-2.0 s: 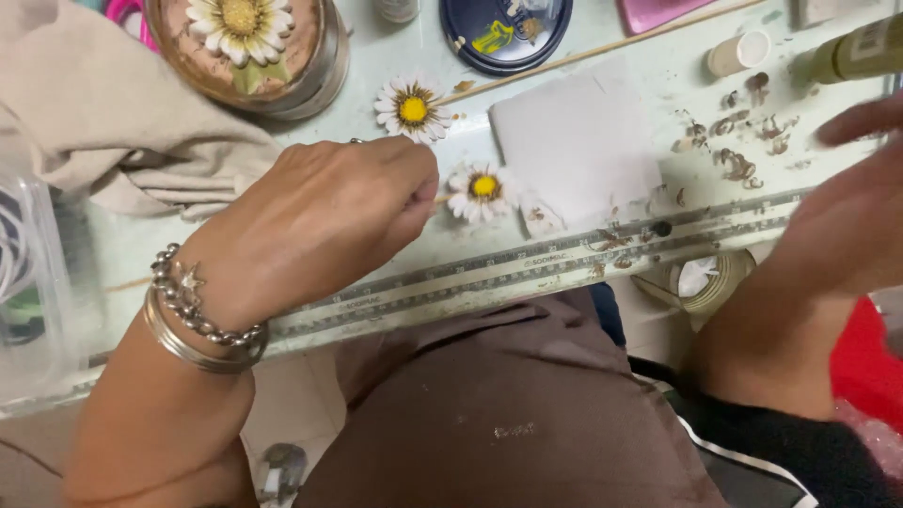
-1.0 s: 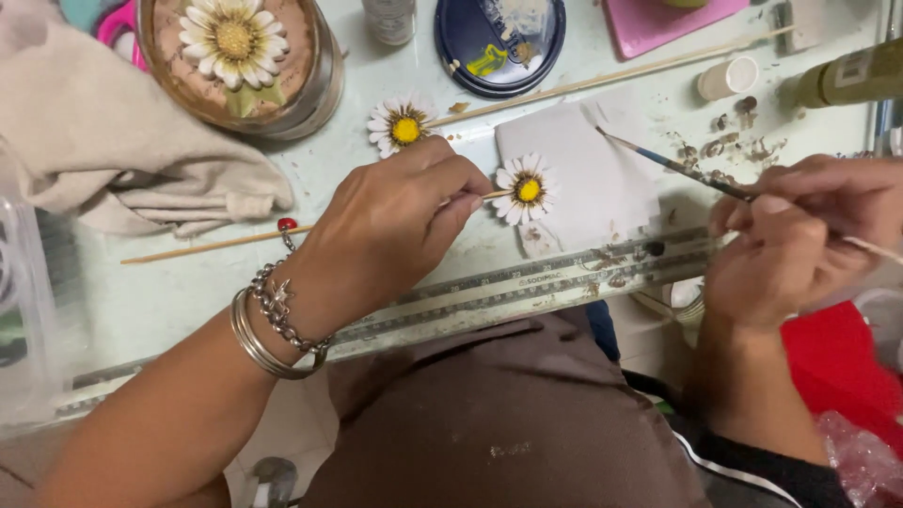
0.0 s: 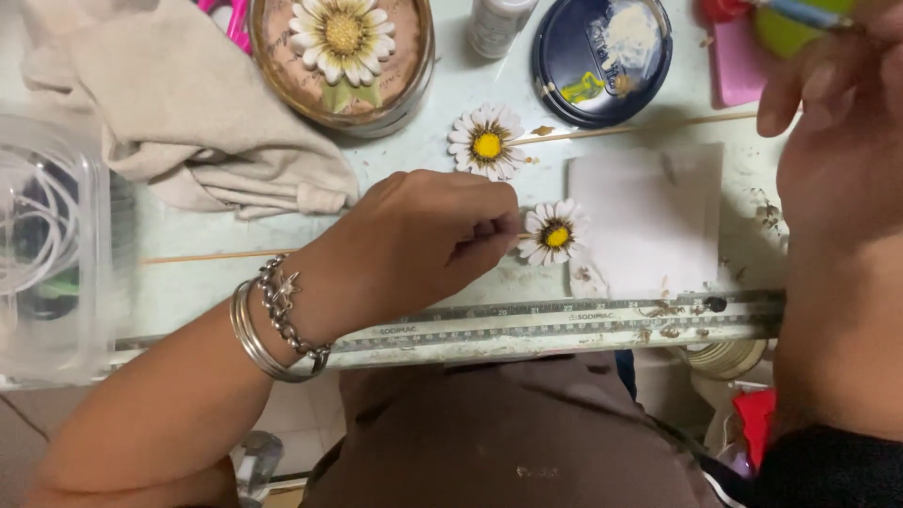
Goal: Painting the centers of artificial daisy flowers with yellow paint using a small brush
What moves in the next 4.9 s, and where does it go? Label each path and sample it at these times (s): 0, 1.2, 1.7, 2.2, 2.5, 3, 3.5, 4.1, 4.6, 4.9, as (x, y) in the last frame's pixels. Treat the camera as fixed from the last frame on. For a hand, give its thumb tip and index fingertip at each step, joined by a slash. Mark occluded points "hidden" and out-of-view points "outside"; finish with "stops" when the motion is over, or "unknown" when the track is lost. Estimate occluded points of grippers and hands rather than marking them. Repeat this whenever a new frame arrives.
thin paintbrush: (832, 20) outside outside outside (804, 225) (836, 198) (866, 172) (799, 203) (720, 101) (861, 327)
white paint bottle: (499, 24) (499, 24) (554, 50) (660, 119) (754, 107) (763, 66) (771, 30) (763, 98) (644, 40) (867, 172)
left hand: (503, 235)/(489, 247) (545, 46)/outside (540, 80)/outside (650, 168)/(609, 11) (651, 185)/(589, 35) (530, 144)/(555, 96) (539, 149)/(559, 92) (596, 211)/(596, 127) (589, 211)/(594, 130) (670, 253)/(662, 121)
right hand: (900, 57)/(875, 15) outside outside/(896, 65) (737, 221)/(856, 96) (737, 175)/(839, 82) unknown

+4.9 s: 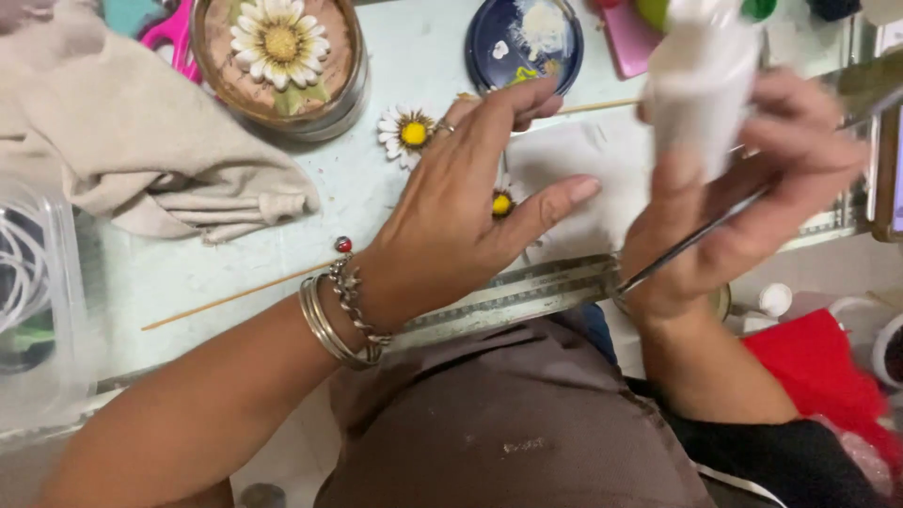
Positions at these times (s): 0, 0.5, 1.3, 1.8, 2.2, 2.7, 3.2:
thin paintbrush: (727, 216) (759, 119) (821, 193) (764, 302) (764, 308) (790, 324) (703, 311)
white paint bottle: (698, 92) (561, 172) (577, 219) (600, 266) (600, 277) (617, 376) hidden
white bottle cap: (702, 104) (702, 104) (638, 206) (672, 254) (665, 265) (673, 381) (668, 310)
left hand: (579, 189)/(556, 86) (570, 197)/(587, 122) (608, 265)/(609, 186) (619, 298)/(626, 217) (615, 311)/(628, 229) (625, 391)/(634, 352) (602, 301)/(628, 301)
right hand: (671, 154)/(752, 133) (711, 134)/(722, 80) (641, 234)/(674, 206) (666, 324)/(720, 192) (719, 285)/(687, 235) (721, 443)/(692, 341) (665, 320)/(663, 320)

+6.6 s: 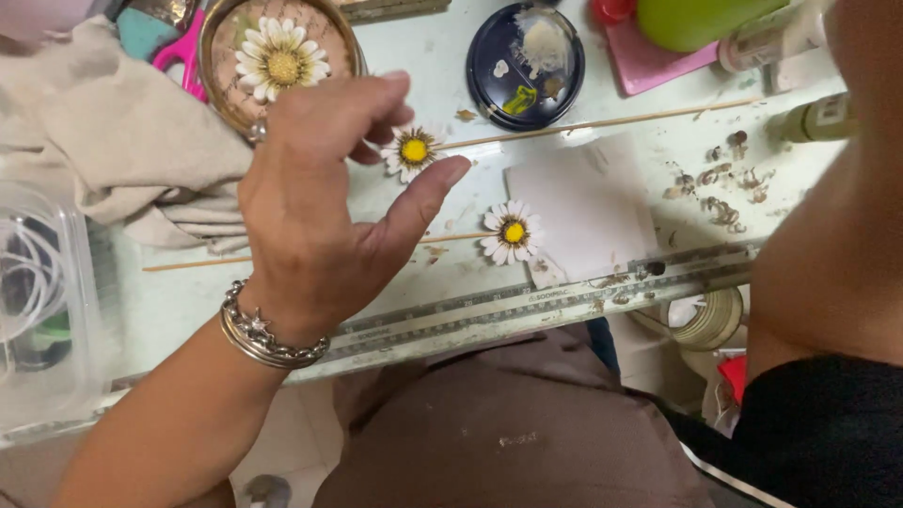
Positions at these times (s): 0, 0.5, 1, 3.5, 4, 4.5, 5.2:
thin paintbrush: hidden hidden (666, 278) hidden hidden (801, 158) outside
yellow paint bottle: hidden (662, 285) (555, 320) hidden hidden (735, 67) outside
left hand: (467, 159)/(397, 101) (529, 372)/(490, 214) (556, 393)/(547, 268) (510, 311)/(484, 353) (519, 312)/(487, 355) (525, 315)/(492, 357) (546, 323)/(555, 328)

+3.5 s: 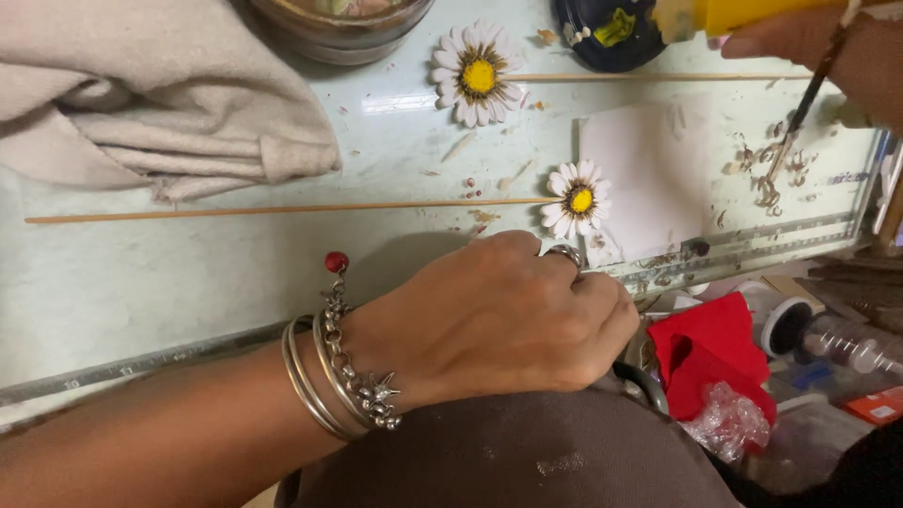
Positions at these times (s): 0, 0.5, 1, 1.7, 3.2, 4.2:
thin paintbrush: hidden hidden (857, 126) outside outside outside
artificial daisy on a wooden stick: (580, 199) (580, 199) (580, 199) (580, 199) (580, 199) (595, 173)
yellow paint bottle: hidden hidden (811, 14) outside hidden (860, 80)
left hand: (589, 276)/(555, 327) (599, 278)/(559, 330) (608, 282)/(566, 333) (644, 294)/(656, 299) outside/(685, 459) (528, 201)/(540, 187)

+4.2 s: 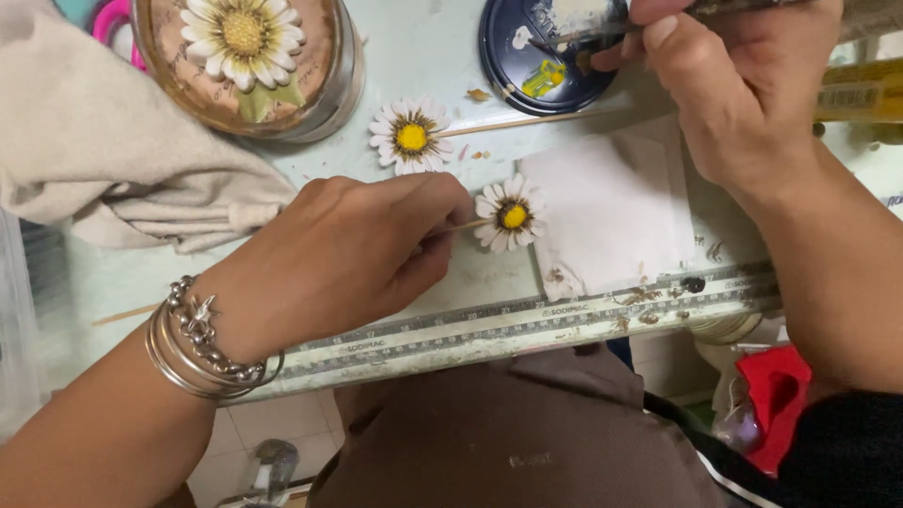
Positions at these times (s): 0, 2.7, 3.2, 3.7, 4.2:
thin paintbrush: (691, 11) hidden (671, 308) (661, 361) (660, 363)

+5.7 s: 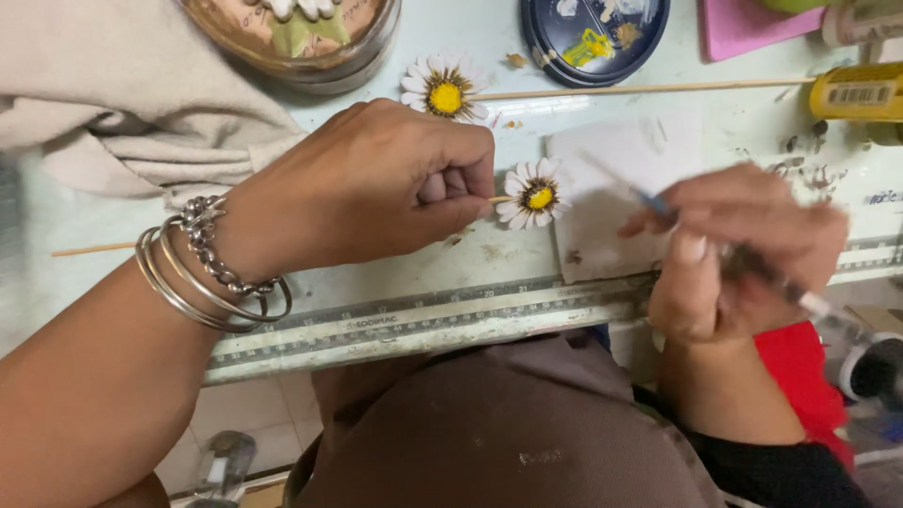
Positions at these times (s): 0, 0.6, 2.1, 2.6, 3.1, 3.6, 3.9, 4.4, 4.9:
thin paintbrush: (748, 261) (711, 323) (717, 312) (710, 330) (709, 335) (717, 334) (722, 317) (722, 324) (716, 332)
right hand: (693, 215)/(667, 219) (625, 274)/(632, 262) (637, 265)/(640, 256) (617, 277)/(618, 266) (611, 278)/(609, 267) (623, 279)/(623, 267) (633, 269)/(635, 257) (630, 270)/(621, 262) (614, 278)/(614, 267)

